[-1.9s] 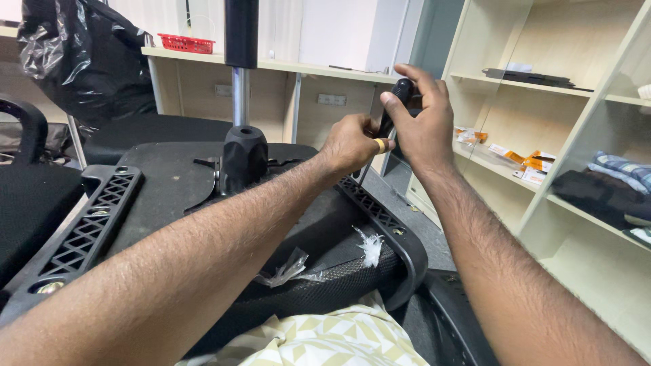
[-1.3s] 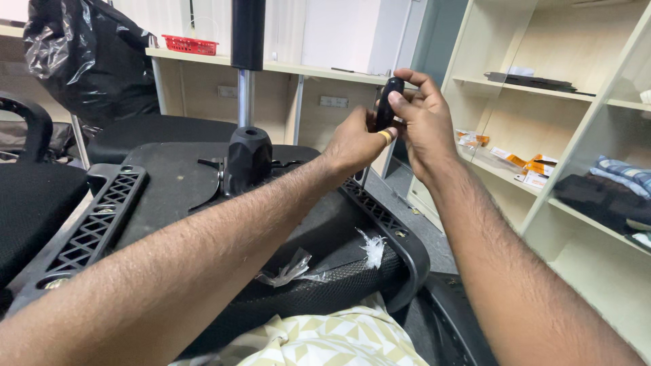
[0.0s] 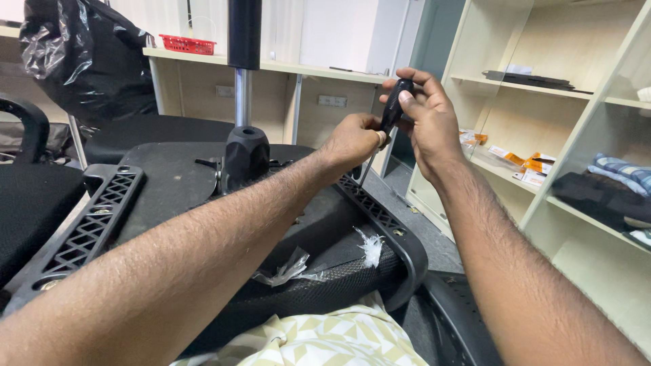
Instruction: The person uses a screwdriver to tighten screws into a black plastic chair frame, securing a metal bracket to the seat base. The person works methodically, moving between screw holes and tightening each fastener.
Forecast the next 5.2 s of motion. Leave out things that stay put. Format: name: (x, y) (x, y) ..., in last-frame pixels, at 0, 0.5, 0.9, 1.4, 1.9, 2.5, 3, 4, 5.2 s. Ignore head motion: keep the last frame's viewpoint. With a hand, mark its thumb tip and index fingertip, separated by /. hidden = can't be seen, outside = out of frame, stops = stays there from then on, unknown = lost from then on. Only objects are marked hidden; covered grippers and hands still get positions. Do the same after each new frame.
left hand: (384, 137)/(386, 134) (390, 144)/(375, 135) (394, 147)/(375, 136) (386, 135)/(385, 132) (391, 141)/(368, 134) (379, 136)/(379, 135) (388, 145)/(372, 141) (389, 141)/(375, 142) (387, 147)/(373, 141)
right hand: (404, 94)/(399, 73) (386, 100)/(398, 73) (394, 96)/(401, 80) (410, 96)/(402, 76) (383, 101)/(392, 74) (400, 93)/(398, 74) (377, 99)/(397, 75) (384, 99)/(393, 74) (387, 97)/(400, 77)

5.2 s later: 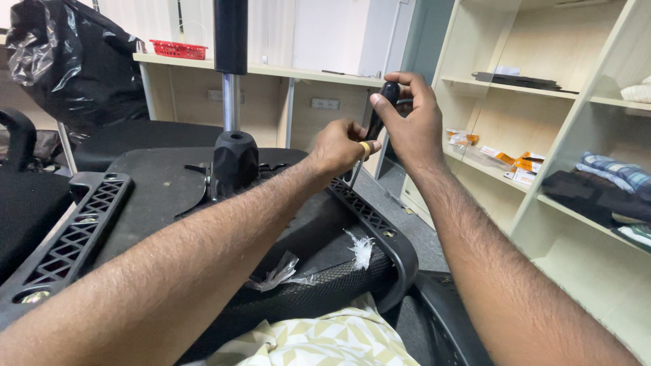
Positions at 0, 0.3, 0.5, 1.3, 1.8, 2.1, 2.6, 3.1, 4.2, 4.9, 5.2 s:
left hand: (377, 147)/(363, 142) (382, 150)/(359, 141) (380, 143)/(367, 134) (383, 146)/(363, 139) (377, 136)/(367, 128) (373, 138)/(375, 137) (385, 150)/(362, 139) (375, 141)/(373, 139) (369, 142)/(369, 136) (376, 147)/(358, 143) (382, 149)/(361, 145)
right hand: (375, 98)/(387, 78) (369, 103)/(383, 80) (378, 99)/(382, 78) (378, 106)/(396, 80) (391, 101)/(399, 79) (395, 100)/(397, 76) (378, 100)/(398, 80) (394, 96)/(390, 76) (388, 106)/(393, 82) (371, 104)/(378, 74) (368, 102)/(385, 80)

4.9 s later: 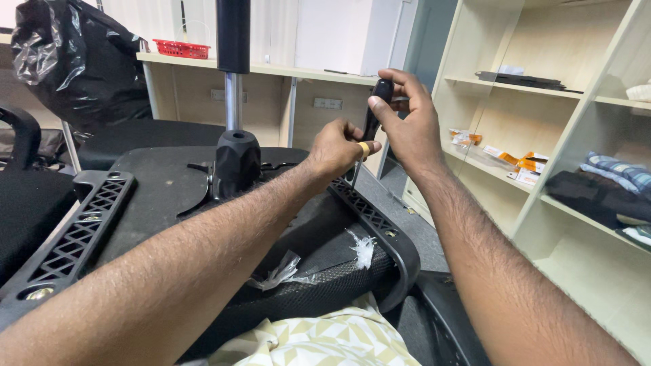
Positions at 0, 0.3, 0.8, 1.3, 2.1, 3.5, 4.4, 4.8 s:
right hand: (373, 103)/(381, 73) (371, 101)/(388, 79) (388, 96)/(385, 74) (366, 108)/(386, 77) (382, 100)/(384, 77) (373, 98)/(387, 70) (380, 98)/(378, 72) (365, 103)/(377, 77)

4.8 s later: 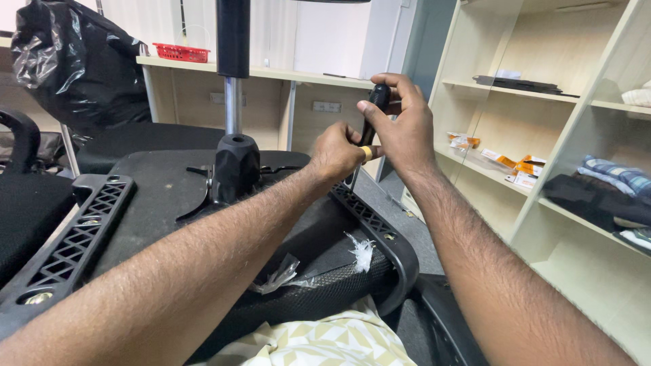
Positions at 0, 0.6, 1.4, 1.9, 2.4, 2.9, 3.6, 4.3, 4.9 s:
left hand: (383, 152)/(356, 147) (368, 143)/(368, 141) (381, 142)/(368, 136) (377, 141)/(372, 142) (381, 150)/(357, 139) (371, 145)/(371, 142) (372, 141)/(366, 136) (372, 145)/(362, 138) (365, 142)/(366, 137)
right hand: (363, 107)/(376, 81) (381, 101)/(381, 77) (381, 98)/(379, 78) (381, 103)/(384, 80) (372, 108)/(386, 87) (382, 108)/(383, 82) (378, 107)/(386, 82) (372, 106)/(383, 81) (380, 103)/(389, 84)

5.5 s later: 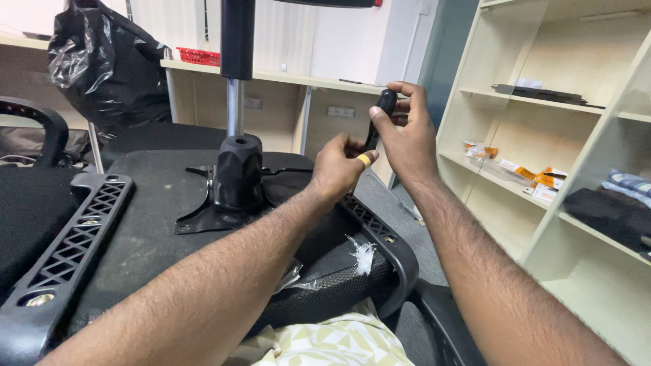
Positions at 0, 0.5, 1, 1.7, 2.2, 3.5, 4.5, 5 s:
left hand: (376, 153)/(362, 148) (364, 146)/(356, 142) (367, 150)/(361, 148) (369, 147)/(362, 142) (371, 150)/(368, 150) (384, 147)/(373, 135) (375, 148)/(372, 138) (375, 152)/(366, 138)
right hand: (375, 110)/(392, 85) (374, 107)/(387, 88) (382, 108)/(380, 87) (379, 109)/(380, 89) (386, 109)/(379, 85) (387, 116)/(391, 94) (386, 112)/(387, 91) (368, 117)/(390, 92)

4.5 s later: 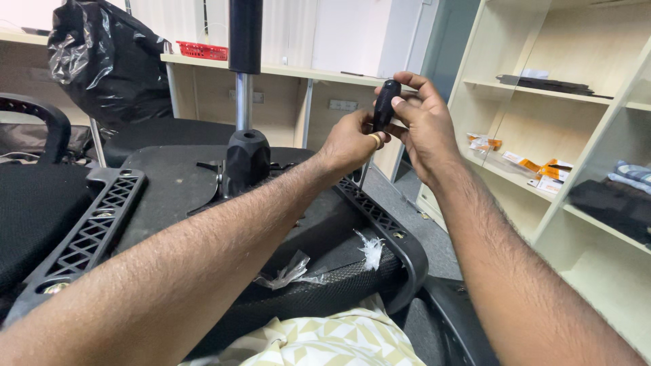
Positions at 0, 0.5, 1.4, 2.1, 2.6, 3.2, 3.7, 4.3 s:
left hand: (384, 138)/(380, 127) (383, 141)/(374, 128) (388, 138)/(380, 127) (381, 134)/(379, 129) (381, 137)/(375, 133) (385, 135)/(377, 133) (380, 140)/(373, 140) (388, 138)/(378, 137)
right hand: (396, 100)/(397, 79) (377, 105)/(400, 80) (391, 99)/(399, 77) (400, 98)/(404, 77) (391, 101)/(394, 80) (385, 100)/(387, 74) (394, 101)/(393, 73) (391, 101)/(397, 79)

